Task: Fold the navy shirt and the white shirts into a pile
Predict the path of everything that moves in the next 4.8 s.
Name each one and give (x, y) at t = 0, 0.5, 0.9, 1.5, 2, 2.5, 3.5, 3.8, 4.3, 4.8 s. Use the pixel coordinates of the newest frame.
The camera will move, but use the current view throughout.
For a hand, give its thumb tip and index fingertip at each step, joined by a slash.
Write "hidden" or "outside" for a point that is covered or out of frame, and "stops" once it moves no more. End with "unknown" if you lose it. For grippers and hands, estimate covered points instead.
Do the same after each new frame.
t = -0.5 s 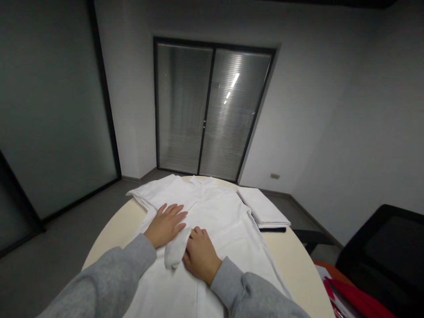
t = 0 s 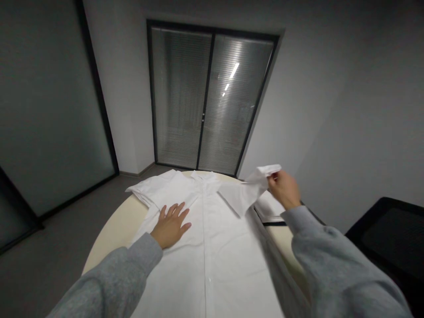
white long-sleeved shirt: (205, 240) (205, 241) (203, 239) (206, 236) (205, 231) stops
left hand: (188, 224)/(189, 212) (202, 236)/(201, 219) (173, 186)/(175, 177) (169, 176)/(173, 173) (204, 210)/(206, 201) (201, 212)/(203, 205) stops
right hand: (269, 179)/(268, 177) (200, 229)/(197, 214) (202, 229)/(200, 216) (203, 229)/(200, 217) (203, 229)/(200, 216) (203, 229)/(200, 217) (203, 229)/(200, 218) (204, 230)/(200, 217) (204, 230)/(200, 218) (227, 214)/(229, 203)

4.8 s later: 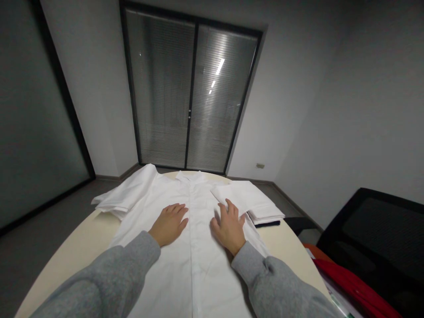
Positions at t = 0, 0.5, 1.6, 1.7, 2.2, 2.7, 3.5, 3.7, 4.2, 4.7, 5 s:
left hand: (186, 219)/(188, 210) (187, 219)/(188, 211) (187, 220)/(189, 211) (187, 219)/(189, 211) (186, 219)/(188, 211) (174, 194)/(182, 201) (167, 221)/(177, 200) (157, 220)/(168, 205) (163, 210)/(168, 197) (181, 250)/(186, 228) (180, 243)/(185, 228)
right hand: (216, 219)/(217, 207) (218, 219)/(212, 211) (209, 240)/(200, 237) (207, 240)/(200, 237) (232, 213)/(237, 213) (202, 256)/(188, 247) (199, 248)/(195, 226) (201, 245)/(198, 224) (207, 236)/(203, 219) (215, 228)/(210, 213) (231, 215)/(224, 210)

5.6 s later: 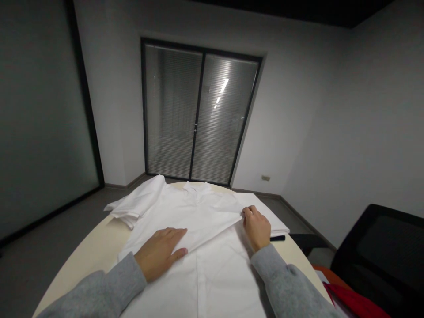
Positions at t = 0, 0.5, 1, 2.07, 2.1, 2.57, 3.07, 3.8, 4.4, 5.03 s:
white long-sleeved shirt: (197, 249) (197, 250) (197, 253) (197, 259) (197, 259) (197, 257) (197, 257) (194, 255) (194, 253) (197, 248)
left hand: (185, 250)/(187, 234) (181, 257)/(185, 235) (178, 258)/(182, 238) (154, 231)/(159, 229) (156, 230)/(162, 227) (176, 247)/(178, 231) (177, 243)/(178, 228) (130, 210)/(124, 205) (123, 203)/(119, 191) (149, 177)/(146, 171)
right hand: (248, 217)/(244, 214) (250, 217)/(247, 214) (252, 218)/(249, 214) (251, 222)/(246, 216) (250, 222)/(246, 217) (247, 219)/(246, 218) (214, 240)/(210, 226) stops

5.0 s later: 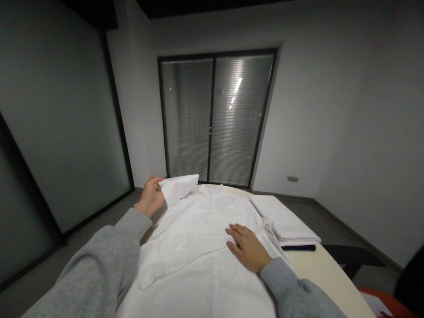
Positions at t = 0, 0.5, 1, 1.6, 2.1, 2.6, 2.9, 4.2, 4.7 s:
white long-sleeved shirt: (211, 250) (211, 249) (211, 248) (211, 251) (213, 257) (213, 259) (212, 253) (212, 247) (213, 248)
right hand: (229, 243)/(226, 231) (230, 243)/(226, 231) (229, 244)/(226, 231) (254, 214)/(243, 218) (254, 240)/(242, 223) (273, 278)/(253, 248) (278, 265)/(257, 245) (268, 259)/(262, 251) (265, 242)/(262, 229)

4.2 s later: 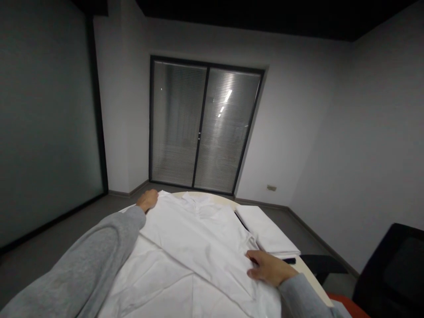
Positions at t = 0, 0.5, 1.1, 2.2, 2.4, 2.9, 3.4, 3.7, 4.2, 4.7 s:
white long-sleeved shirt: (195, 263) (196, 264) (193, 267) (192, 280) (192, 280) (189, 255) (193, 264) (195, 266) (195, 269) (195, 265)
left hand: (162, 195)/(157, 196) (176, 214)/(178, 203) (169, 213)/(168, 204) (139, 307)/(158, 277) (139, 310)/(157, 276) (185, 196)/(184, 194) (189, 198)/(188, 188) (187, 197)/(186, 194) (185, 201)/(188, 199) (192, 199)/(188, 202)
right hand: (253, 275)/(247, 266) (251, 256)/(248, 242) (202, 282)/(204, 253) (203, 281)/(203, 254) (203, 282)/(204, 255) (203, 199)/(206, 194) (207, 200)/(209, 198) (210, 200)/(210, 199) (210, 202)/(211, 202) (208, 193)/(207, 191)

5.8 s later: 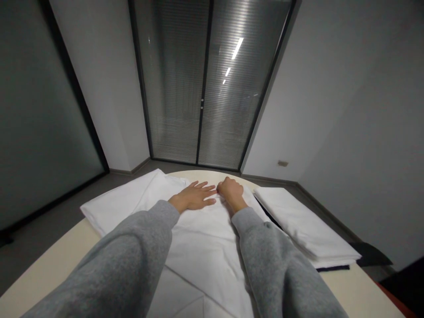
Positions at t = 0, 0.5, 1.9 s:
left hand: (215, 202)/(218, 192) (216, 199)/(218, 190) (204, 188)/(202, 182)
right hand: (222, 181)/(226, 181) (222, 184)/(220, 183) (208, 187)/(209, 181)

